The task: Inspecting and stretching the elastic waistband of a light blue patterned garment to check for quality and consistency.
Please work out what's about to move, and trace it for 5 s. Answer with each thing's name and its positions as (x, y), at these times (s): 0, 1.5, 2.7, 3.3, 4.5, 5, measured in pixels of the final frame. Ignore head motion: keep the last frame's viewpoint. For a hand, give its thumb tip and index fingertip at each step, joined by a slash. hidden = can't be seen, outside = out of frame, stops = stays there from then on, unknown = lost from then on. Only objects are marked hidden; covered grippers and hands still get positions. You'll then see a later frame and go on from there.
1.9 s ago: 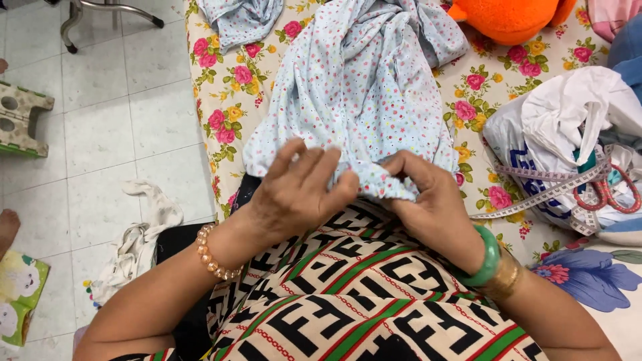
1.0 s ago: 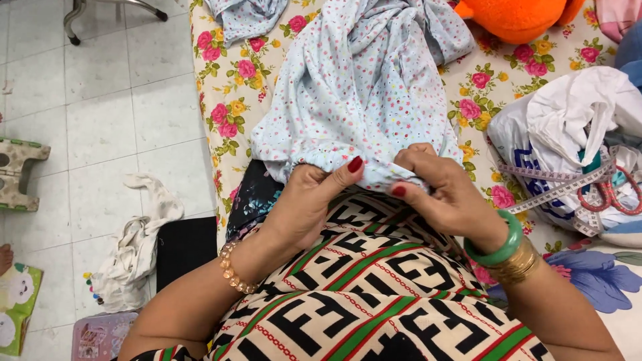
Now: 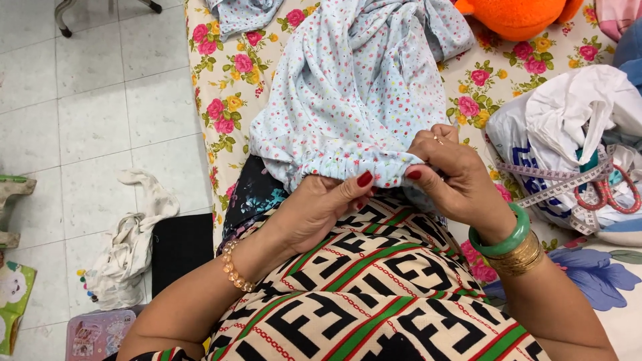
left hand: (370, 176)/(376, 180) (375, 187)/(366, 190) (378, 202)/(323, 218) (367, 193)/(374, 200) (354, 191)/(364, 196) (356, 192)/(374, 190)
right hand: (409, 170)/(408, 176) (394, 183)/(388, 180) (397, 190)/(397, 195) (402, 160)/(404, 158) (408, 169)/(396, 166) (389, 203)/(392, 200)

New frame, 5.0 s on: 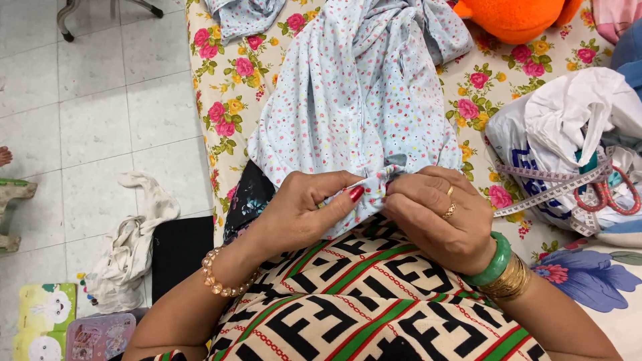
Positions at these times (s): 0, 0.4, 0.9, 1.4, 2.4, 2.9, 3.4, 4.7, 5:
left hand: (356, 195)/(374, 192) (356, 201)/(377, 193) (350, 200)/(372, 189) (352, 197)/(374, 188) (356, 195)/(372, 188) (360, 190)/(372, 186) (356, 191)/(352, 201) (352, 200)/(329, 219) (332, 191)/(342, 182)
right hand: (389, 205)/(392, 203) (395, 215)/(392, 206) (391, 207)/(393, 204) (391, 210)/(391, 206) (385, 190)/(379, 187) (383, 186)/(379, 185) (373, 203)/(371, 161) (399, 207)/(380, 180) (401, 189)/(406, 191)

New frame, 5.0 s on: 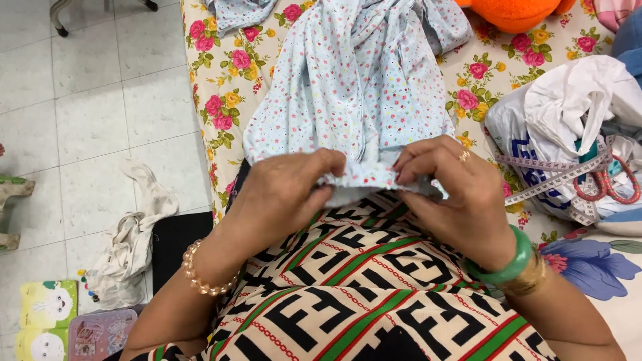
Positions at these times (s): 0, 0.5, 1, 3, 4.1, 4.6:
left hand: (330, 184)/(340, 173) (319, 163)/(304, 181) (324, 164)/(307, 183) (319, 198)/(304, 219) (351, 223)/(341, 232) (357, 229)/(343, 240)
right hand: (399, 181)/(404, 182) (417, 153)/(419, 178) (420, 149)/(424, 179) (461, 227)/(468, 190) (450, 194)/(423, 215) (432, 219)/(395, 222)

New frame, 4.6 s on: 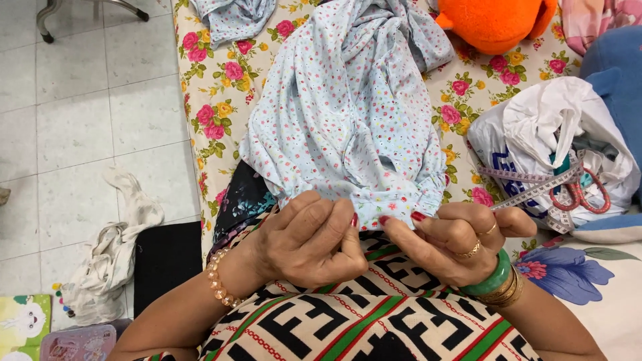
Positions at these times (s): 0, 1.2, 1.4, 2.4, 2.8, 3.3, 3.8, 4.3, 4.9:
light blue dotted pants: (346, 114) (344, 99) (340, 98) (343, 103) (347, 100) (348, 101) (348, 106) (346, 101) (344, 99)
left hand: (354, 232)/(341, 242) (353, 189)/(356, 195) (347, 174)/(346, 180) (358, 183)/(357, 185) (358, 181)/(365, 184) (354, 186)/(343, 202) (350, 181)/(332, 197) (351, 175)/(357, 179) (343, 171)/(349, 172)
right hand: (424, 223)/(388, 226) (369, 187)/(371, 193) (364, 186)/(370, 193) (379, 161)/(377, 162) (376, 177)/(374, 173) (375, 180)/(377, 181) (423, 150)/(427, 154) (357, 179)/(361, 163) (380, 168)/(377, 157)

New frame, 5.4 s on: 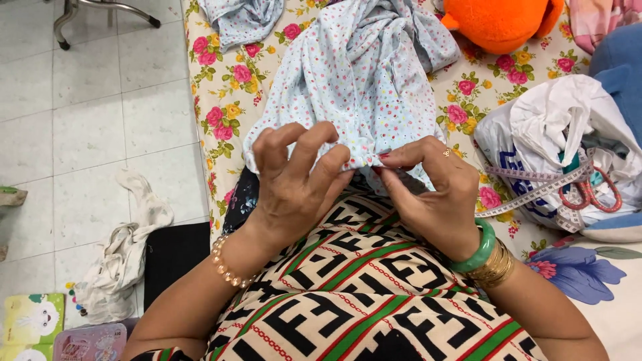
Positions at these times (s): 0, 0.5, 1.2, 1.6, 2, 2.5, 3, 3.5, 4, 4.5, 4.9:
light blue dotted pants: (349, 96) (353, 93) (354, 97) (354, 97) (354, 95) (353, 97) (351, 97) (353, 100) (359, 96) (365, 95) (367, 99)
left hand: (353, 163)/(344, 157) (344, 169)/(349, 178) (350, 173)/(355, 183) (348, 168)/(356, 179) (348, 168)/(358, 178) (344, 164)/(360, 175) (341, 159)/(358, 172) (365, 155)/(364, 162) (340, 132)/(341, 152) (311, 94)/(334, 87) (298, 131)/(309, 125)
right hand: (379, 162)/(387, 164) (380, 170)/(386, 173) (376, 163)/(375, 158) (397, 151)/(388, 160) (384, 165)/(378, 150) (381, 156)/(377, 159) (386, 153)/(386, 151) (391, 159)/(390, 162) (387, 162)/(382, 164) (345, 164)/(360, 130) (491, 94)/(467, 122)

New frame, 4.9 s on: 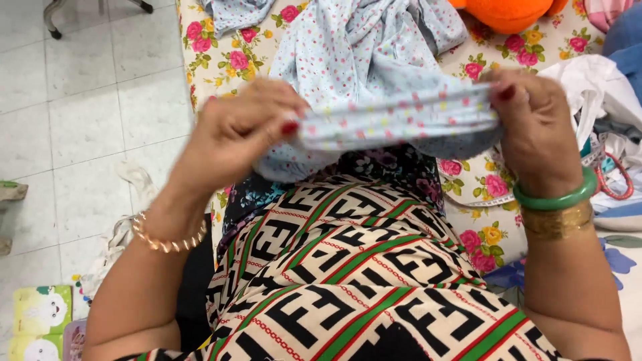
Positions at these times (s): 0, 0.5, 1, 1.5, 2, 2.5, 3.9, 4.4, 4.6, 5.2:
light blue dotted pants: (369, 88) (355, 79) (352, 81) (352, 83) (355, 87) (358, 83) (349, 76) (356, 80) (353, 79) (351, 76)
left hand: (297, 125)/(309, 117) (323, 145)/(334, 145) (326, 159)/(349, 150) (318, 156)/(339, 150) (321, 158)/(345, 146) (300, 134)/(327, 120) (341, 139)/(340, 132) (357, 145)/(349, 129) (358, 136)/(354, 140) (348, 126)/(362, 127)
right hand: (503, 80)/(476, 110) (383, 139)/(397, 107) (365, 140)/(360, 145) (420, 130)/(417, 127) (397, 157)/(382, 163) (351, 141)/(346, 128) (399, 132)/(403, 143) (372, 139)/(378, 122) (365, 138)/(367, 117) (379, 140)/(376, 113)

